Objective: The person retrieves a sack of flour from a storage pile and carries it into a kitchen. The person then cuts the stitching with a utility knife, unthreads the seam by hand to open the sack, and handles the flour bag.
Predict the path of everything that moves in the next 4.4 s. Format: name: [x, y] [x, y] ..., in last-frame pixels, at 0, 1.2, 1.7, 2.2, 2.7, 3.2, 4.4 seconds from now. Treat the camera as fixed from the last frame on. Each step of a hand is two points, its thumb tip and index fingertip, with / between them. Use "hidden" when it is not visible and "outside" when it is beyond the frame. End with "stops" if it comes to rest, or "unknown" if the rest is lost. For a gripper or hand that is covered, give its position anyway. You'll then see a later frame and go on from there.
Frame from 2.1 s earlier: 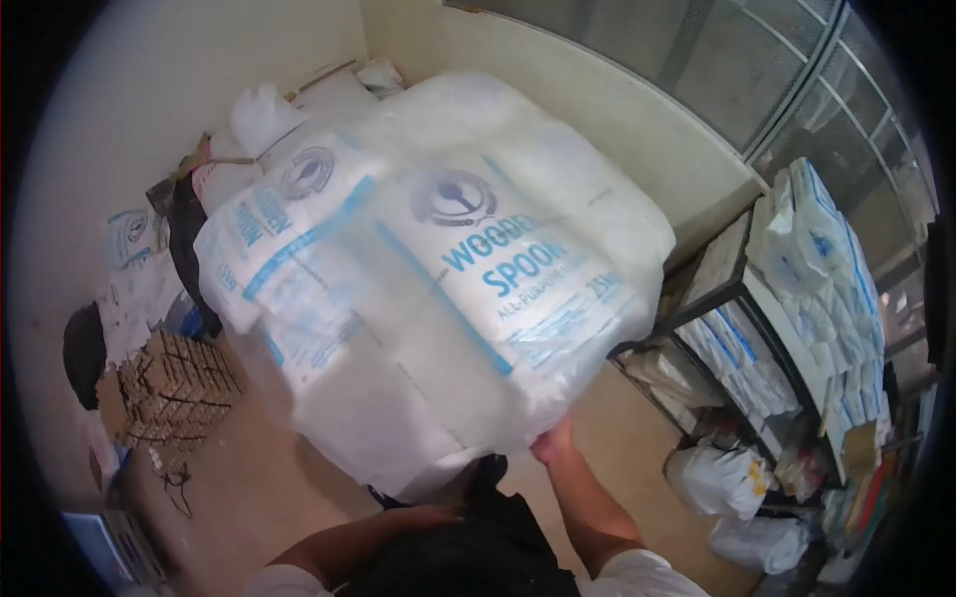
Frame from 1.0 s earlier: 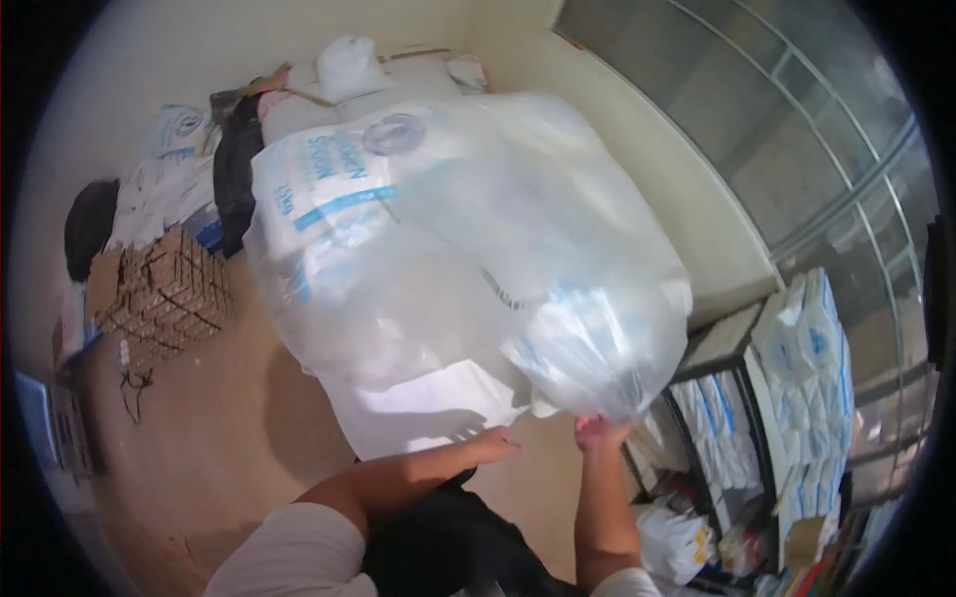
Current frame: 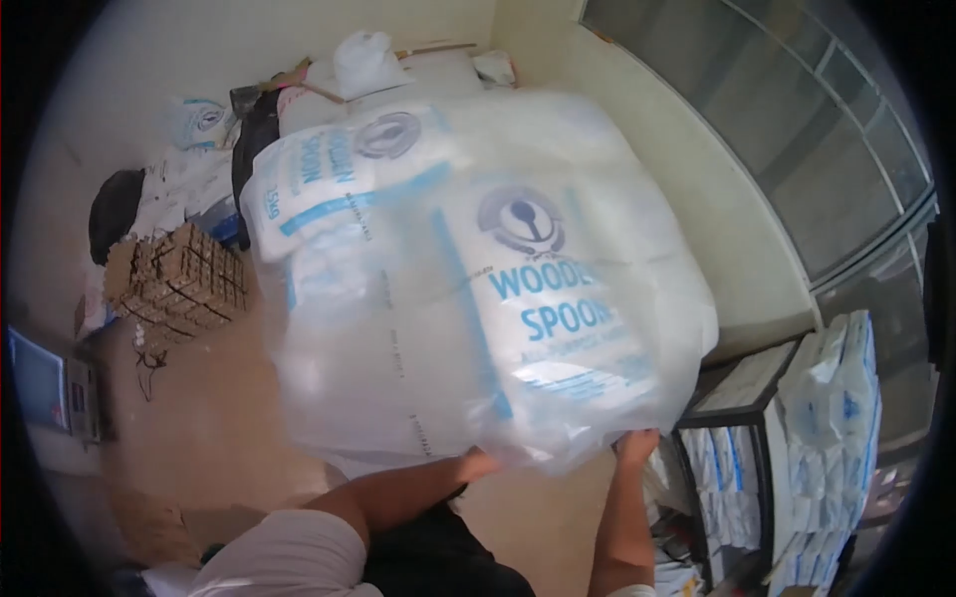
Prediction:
white Wooden Spoon flour sack: [547, 296] [511, 289] [472, 301] [462, 300] [476, 304] [475, 318] [461, 316]
translucent plastic cover sheet: [478, 276] [475, 249] [474, 264] [469, 256] [466, 270] [461, 266] [466, 276]
left hand: [515, 447]/[516, 442] [357, 413]/[367, 406] [365, 410]/[368, 410] [333, 304]/[339, 296] [332, 387]/[339, 377] [336, 360]/[353, 349] [337, 398]/[349, 382]
right hand: [640, 414]/[642, 410] [596, 444]/[582, 440] [519, 454]/[525, 459] [517, 444]/[522, 449] [538, 444]/[522, 440] [532, 449]/[525, 446] [528, 453]/[527, 444]

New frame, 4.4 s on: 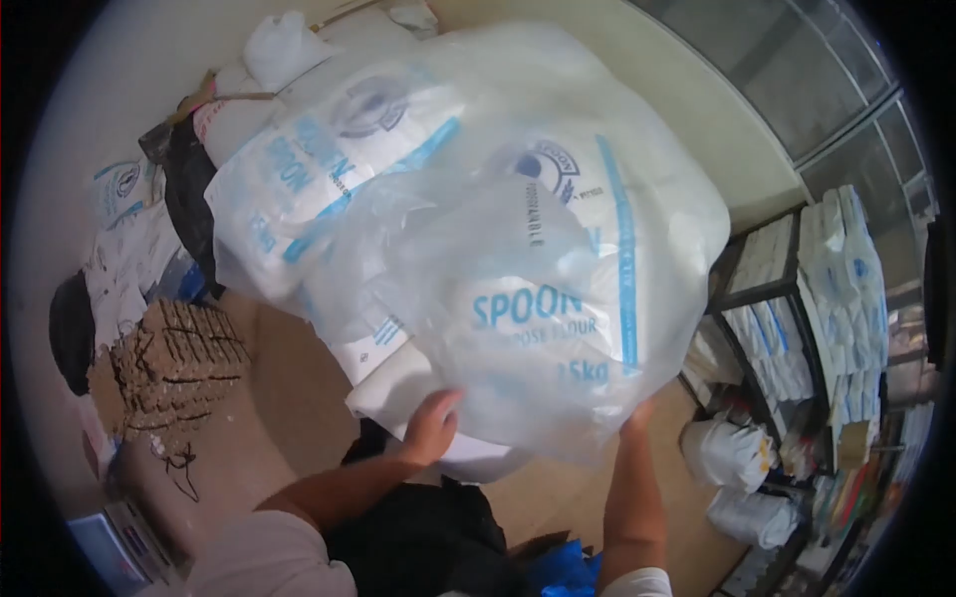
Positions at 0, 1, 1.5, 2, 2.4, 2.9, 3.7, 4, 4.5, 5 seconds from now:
white Wooden Spoon flour sack: [535, 276] [535, 269] [498, 296] [412, 357] [399, 355] [398, 357] [414, 364] [394, 372] [368, 372] [369, 372]
translucent plastic cover sheet: [478, 231] [471, 234] [475, 213] [475, 204] [475, 204] [475, 204] [431, 206] [435, 209] [451, 237] [438, 232]
left hand: [452, 416]/[457, 394] [469, 397]/[461, 391] [390, 375]/[404, 376] [298, 438]/[308, 426] [292, 427]/[308, 426] [291, 421]/[291, 404] [286, 324]/[307, 314] [317, 337]/[325, 338] [307, 317]/[327, 326] [318, 338]/[321, 324]
right hand: [641, 380]/[631, 373] [637, 377]/[629, 374] [610, 404]/[595, 391] [433, 495]/[419, 494] [445, 502]/[438, 507] [450, 478]/[458, 487] [469, 469]/[459, 458] [478, 434]/[489, 430] [387, 464]/[403, 468] [442, 421]/[484, 423]

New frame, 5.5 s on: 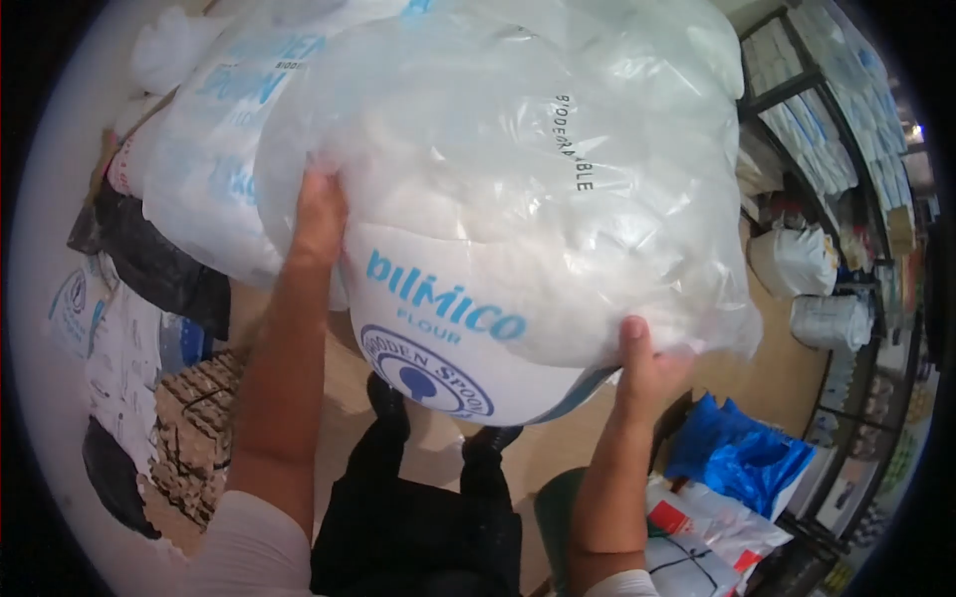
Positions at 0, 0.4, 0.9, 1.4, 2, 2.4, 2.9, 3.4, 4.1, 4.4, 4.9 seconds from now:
white Wooden Spoon flour sack: [471, 306] [479, 316] [435, 383] [406, 411] [405, 448] [414, 446] [419, 466] [421, 462] [395, 521] [393, 499] [372, 514]
translucent plastic cover sheet: [478, 127] [494, 111] [475, 179] [358, 195] stops
left hand: [349, 171]/[352, 156] [352, 152]/[365, 155] [349, 284]/[349, 276] [357, 401]/[342, 398] [318, 448]/[325, 451] [351, 480]/[357, 480] [378, 506]/[379, 508] [379, 535]/[381, 526] [369, 572]/[376, 568] [379, 542]/[387, 539] [393, 572]/[397, 572]
right hand: [633, 317]/[683, 290] [676, 368]/[675, 320] [523, 426]/[493, 419] [450, 454]/[434, 456] [480, 448]/[480, 452] [489, 473]/[496, 475] [489, 460]/[497, 463] [501, 472]/[503, 470] [482, 537]/[505, 514] [447, 483]/[457, 490] [372, 528]/[377, 527]

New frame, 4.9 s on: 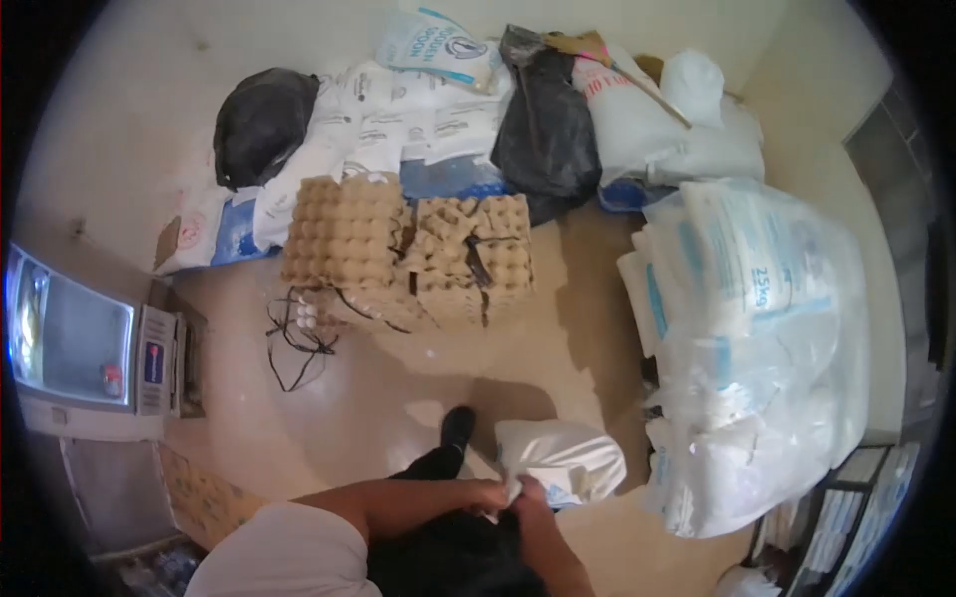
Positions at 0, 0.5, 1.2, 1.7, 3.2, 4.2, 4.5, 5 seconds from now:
white Wooden Spoon flour sack: [559, 463] [543, 472] [514, 470] [442, 508] [238, 503] [169, 482] [158, 487] [137, 489]
metal screen door: [105, 493] [105, 493] [105, 493] [105, 493] [105, 493] [105, 493] [84, 473] [83, 484]
left hand: [504, 511]/[496, 512] [283, 530]/[285, 534] [297, 575]/[300, 573] outside [167, 570]/[171, 574] [110, 507]/[114, 508] [89, 467]/[89, 465] [83, 465]/[83, 467]
right hand: [528, 469]/[513, 470] [518, 469]/[511, 471] [528, 486]/[531, 486] [453, 530]/[459, 530] [244, 530]/[249, 530] [174, 511]/[178, 513] [161, 520]/[166, 519] [140, 514]/[144, 516]

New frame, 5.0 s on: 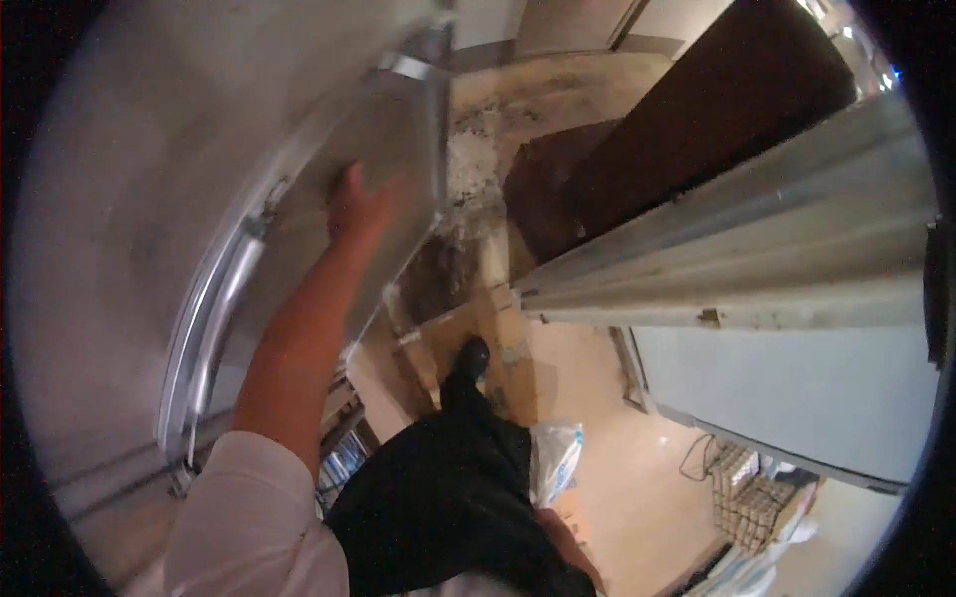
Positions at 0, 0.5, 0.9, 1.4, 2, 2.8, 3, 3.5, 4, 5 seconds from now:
white Wooden Spoon flour sack: [556, 463] [522, 394] [544, 335] [538, 243] [551, 194] [668, 131] [695, 119] [727, 105] [739, 108] [720, 105]
metal screen door: [284, 194] [182, 233] [153, 284] hidden hidden hidden hidden hidden hidden hidden
left hand: [391, 190]/[354, 169] [294, 177]/[272, 159] [280, 192]/[269, 184] [492, 56]/[481, 65] [619, 53]/[612, 56] [753, 63]/[748, 64] [756, 58]/[748, 56] [785, 63]/[781, 63] [736, 64]/[730, 61] [732, 114]/[728, 112]
right hand: [531, 512]/[530, 514] [484, 317]/[487, 320] [506, 229]/[507, 236] [536, 227]/[532, 239] [534, 179]/[526, 186] [668, 125]/[662, 130] [699, 118]/[693, 123] [729, 105]/[724, 108] [740, 106]/[735, 107] [728, 79]/[723, 81]

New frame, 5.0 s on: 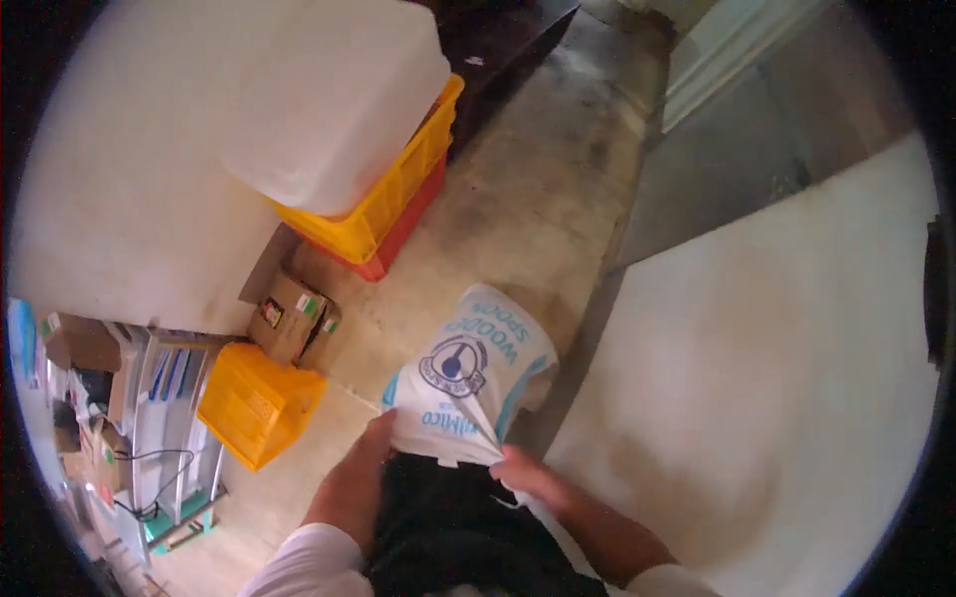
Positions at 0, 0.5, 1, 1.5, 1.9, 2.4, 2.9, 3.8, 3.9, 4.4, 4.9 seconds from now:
white Wooden Spoon flour sack: [466, 370] [463, 381] [443, 438] [410, 461] [395, 497] [400, 508] [423, 584] [425, 574] [427, 577] [441, 592] [435, 590]
left hand: [399, 412]/[406, 420] [388, 404]/[382, 413] [407, 412]/[397, 405] [422, 413]/[417, 405] [417, 487]/[418, 475] [428, 508]/[426, 492] [435, 544]/[425, 534] [426, 546]/[418, 541] [425, 546]/[418, 542] [442, 563]/[435, 558] [417, 543]/[412, 541]
right hand: [492, 470]/[492, 462] [457, 467]/[463, 465] [399, 491]/[402, 495] [337, 463]/[330, 457] [325, 474]/[317, 463] [326, 482]/[321, 474] outside [376, 594]/[364, 594] outside outside outside

